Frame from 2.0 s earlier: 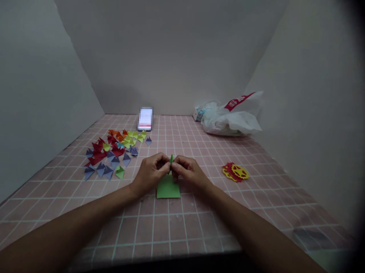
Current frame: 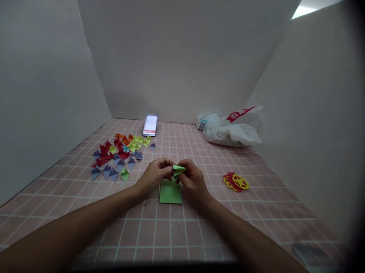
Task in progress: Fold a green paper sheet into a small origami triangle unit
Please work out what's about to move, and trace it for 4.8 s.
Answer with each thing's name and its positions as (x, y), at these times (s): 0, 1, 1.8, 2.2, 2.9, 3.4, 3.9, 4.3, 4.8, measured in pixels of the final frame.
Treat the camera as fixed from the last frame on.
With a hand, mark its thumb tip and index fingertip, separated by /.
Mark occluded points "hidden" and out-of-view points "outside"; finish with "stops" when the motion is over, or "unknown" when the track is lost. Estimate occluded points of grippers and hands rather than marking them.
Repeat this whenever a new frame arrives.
right hand: (177, 173)/(177, 170) (178, 174)/(177, 168) (181, 174)/(180, 171) (182, 172)/(180, 174) (182, 171)/(178, 175) (180, 172)/(177, 180) (183, 174)/(178, 174) (184, 175)/(177, 169) (184, 176)/(175, 166)

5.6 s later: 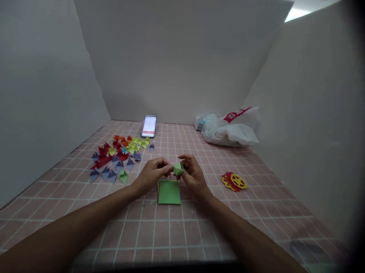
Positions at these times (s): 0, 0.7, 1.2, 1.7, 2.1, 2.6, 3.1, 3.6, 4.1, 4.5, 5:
small folded green origami paper: (178, 169) (179, 165) (176, 161) (174, 162) (174, 163) (176, 164) (177, 166) (174, 170) (173, 173) stops
left hand: (174, 167)/(171, 171) (175, 168)/(175, 171) (172, 165)/(173, 168) (175, 169)/(172, 153) (173, 167)/(172, 155) (173, 170)/(173, 166) (175, 170)/(178, 170) (173, 165)/(173, 166) (174, 170)/(175, 173) stops
right hand: (178, 169)/(179, 159) (180, 163)/(181, 165) (181, 164)/(183, 160) (177, 168)/(176, 169) (179, 165)/(176, 169) (179, 165)/(177, 169) (180, 164)/(177, 169) (177, 167)/(177, 171) stops

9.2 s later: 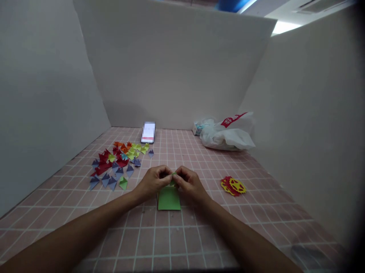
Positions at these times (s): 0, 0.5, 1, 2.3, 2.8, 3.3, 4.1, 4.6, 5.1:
small folded green origami paper: (172, 180) (173, 181) (173, 177) (173, 176) (174, 174) (175, 174) (174, 171) stops
left hand: (173, 177)/(172, 179) (175, 177)/(173, 180) (178, 179)/(174, 184) (179, 180)/(174, 187) (175, 175)/(171, 182) (175, 175)/(170, 182) (172, 172)/(168, 181) (173, 172)/(169, 179) (173, 172)/(170, 172)
right hand: (173, 176)/(176, 180) (174, 174)/(177, 179) (176, 174)/(180, 180) (177, 173)/(180, 179) (176, 172)/(178, 178) (177, 170)/(177, 178) (175, 173)/(177, 181) (179, 169)/(178, 178) (176, 172)/(179, 178)

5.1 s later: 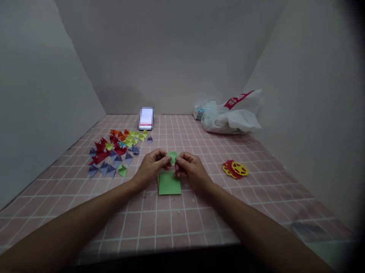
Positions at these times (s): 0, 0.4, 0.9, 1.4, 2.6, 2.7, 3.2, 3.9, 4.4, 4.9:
small folded green origami paper: (172, 157) (173, 156) (174, 162) (175, 161) (176, 164) (176, 164) (175, 163) (176, 164) (172, 164) (175, 160)
left hand: (172, 158)/(169, 159) (169, 155)/(168, 153) (172, 160)/(171, 158) (173, 160)/(173, 157) (174, 163)/(174, 159) (174, 163)/(174, 160) (175, 164)/(174, 161) (175, 165)/(173, 161) (173, 165)/(170, 161) (173, 160)/(171, 165)

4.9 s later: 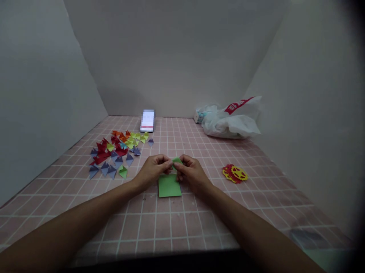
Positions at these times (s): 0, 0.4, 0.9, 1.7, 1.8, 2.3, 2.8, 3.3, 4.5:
left hand: (175, 162)/(172, 167) (175, 166)/(172, 171) (174, 162)/(172, 165) (175, 163)/(171, 164) (174, 163)/(171, 160) (173, 163)/(170, 158) (173, 161)/(170, 160) (172, 162)/(171, 160) (175, 165)/(174, 161)
right hand: (174, 163)/(177, 167) (176, 160)/(178, 167) (175, 162)/(175, 167) (176, 162)/(176, 165) (176, 161)/(176, 164) (175, 161)/(177, 160) (177, 161)/(179, 156) (177, 161)/(179, 155) (178, 160)/(179, 160)

